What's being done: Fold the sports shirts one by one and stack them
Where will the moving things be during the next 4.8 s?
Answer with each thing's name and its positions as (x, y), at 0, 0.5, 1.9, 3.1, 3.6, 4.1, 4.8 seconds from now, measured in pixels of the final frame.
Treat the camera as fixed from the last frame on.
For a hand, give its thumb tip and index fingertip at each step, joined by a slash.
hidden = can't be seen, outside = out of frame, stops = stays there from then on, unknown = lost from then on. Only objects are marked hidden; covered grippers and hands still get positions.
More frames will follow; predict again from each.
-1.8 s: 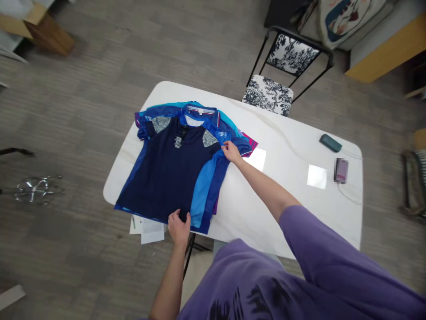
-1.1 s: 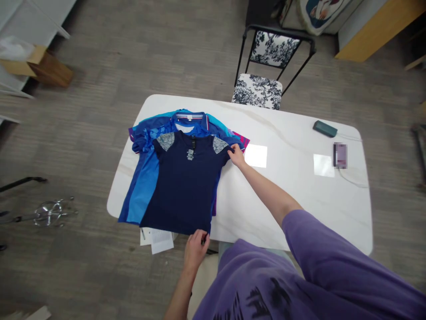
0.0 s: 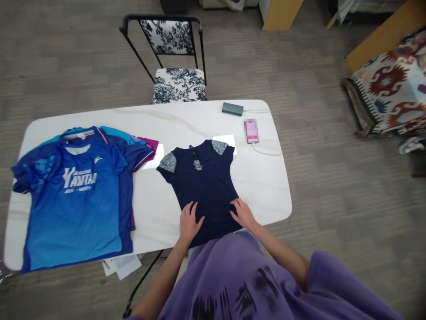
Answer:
navy T-shirt with gray shoulder patches: (206, 189) (199, 190) (210, 194) (213, 190) (218, 192) (208, 191) (206, 189)
left hand: (203, 217)/(201, 202) (157, 177)/(153, 171) unknown
right hand: (232, 211)/(229, 204) (201, 237)/(201, 235) (210, 253)/(206, 250) (238, 229)/(243, 224) (246, 222)/(247, 222) (219, 239)/(219, 235) (219, 233)/(220, 230)

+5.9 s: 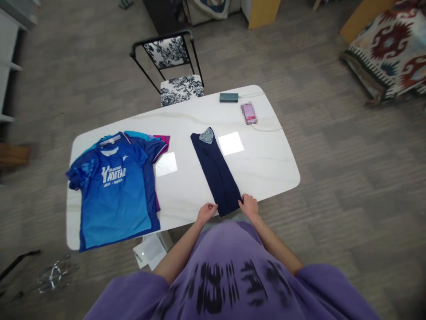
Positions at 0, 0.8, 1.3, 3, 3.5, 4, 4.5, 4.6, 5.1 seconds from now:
navy T-shirt with gray shoulder patches: (216, 172) (215, 184) (209, 166) (222, 186) (274, 178) (269, 161) (266, 153) stops
right hand: (241, 200)/(241, 199) (240, 227)/(234, 224) (214, 154)/(217, 153) (230, 172)/(232, 172) (295, 158)/(292, 159) (270, 156)/(270, 145) (249, 177)/(246, 175) (233, 186)/(231, 186) (132, 165)/(137, 165)

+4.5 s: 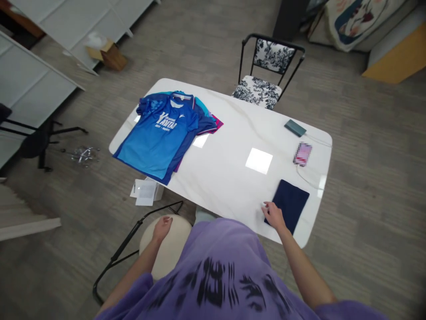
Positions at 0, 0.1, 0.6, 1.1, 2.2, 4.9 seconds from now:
blue Yantai Marathon T-shirt: (157, 136) (157, 136) (157, 136) (156, 136) (219, 165) (238, 166)
left hand: (174, 219)/(174, 220) (166, 202)/(166, 202) (154, 170)/(156, 168) (150, 172)/(155, 173) (231, 211)/(231, 211) (250, 119)/(247, 119)
right hand: (264, 208)/(261, 204) (245, 204)/(243, 202) (186, 128)/(188, 130) (187, 117)/(190, 119) (265, 152)/(268, 154) (257, 157)/(264, 149)

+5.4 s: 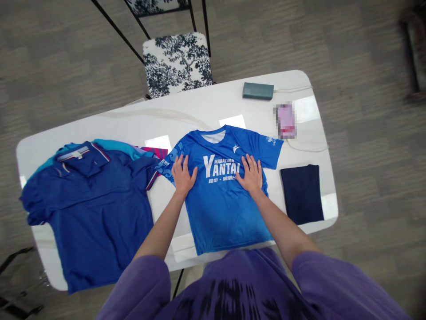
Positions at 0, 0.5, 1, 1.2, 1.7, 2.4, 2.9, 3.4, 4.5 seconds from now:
blue Yantai Marathon T-shirt: (225, 187) (226, 195) (226, 195) (226, 195) (226, 195) (226, 195) (226, 197) (225, 195) (230, 193)
left hand: (197, 167)/(188, 155) (211, 232)/(204, 216) (206, 244)/(196, 230) (186, 203)/(177, 190) (182, 182)/(167, 171) (162, 213)/(156, 203) (155, 187)/(154, 187) (163, 184)/(159, 186) (204, 172)/(202, 166)
right hand: (239, 173)/(243, 157) (255, 195)/(261, 177) (266, 230)/(265, 214) (262, 182)/(264, 166) (259, 160)/(269, 147) (241, 270)/(238, 263) (193, 275)/(194, 270) (202, 277)/(201, 274) (221, 271)/(220, 269)

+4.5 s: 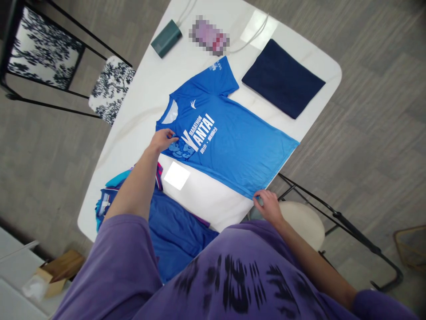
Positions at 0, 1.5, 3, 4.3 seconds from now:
left hand: (180, 139)/(174, 136) (162, 129)/(160, 132) (190, 149)/(169, 141) (193, 149)/(173, 143)
right hand: (255, 199)/(253, 200) (246, 191)/(244, 190) (174, 108)/(178, 105) (188, 118)/(196, 117)

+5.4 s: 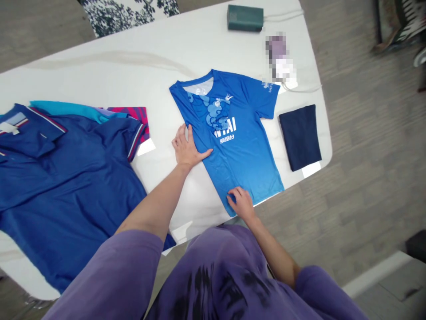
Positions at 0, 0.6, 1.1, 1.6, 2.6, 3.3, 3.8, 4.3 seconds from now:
blue Yantai Marathon T-shirt: (231, 145) (244, 152) (267, 154) (268, 154) (226, 154) (234, 154) (229, 149) (239, 148)
left hand: (214, 149)/(192, 124) (216, 125)/(199, 117) (293, 103)/(288, 94) unknown
right hand: (230, 196)/(227, 196) (282, 203)/(279, 199) (297, 190)/(295, 190) (295, 198)/(290, 197) (258, 205)/(260, 204) (258, 194)/(258, 192) stops

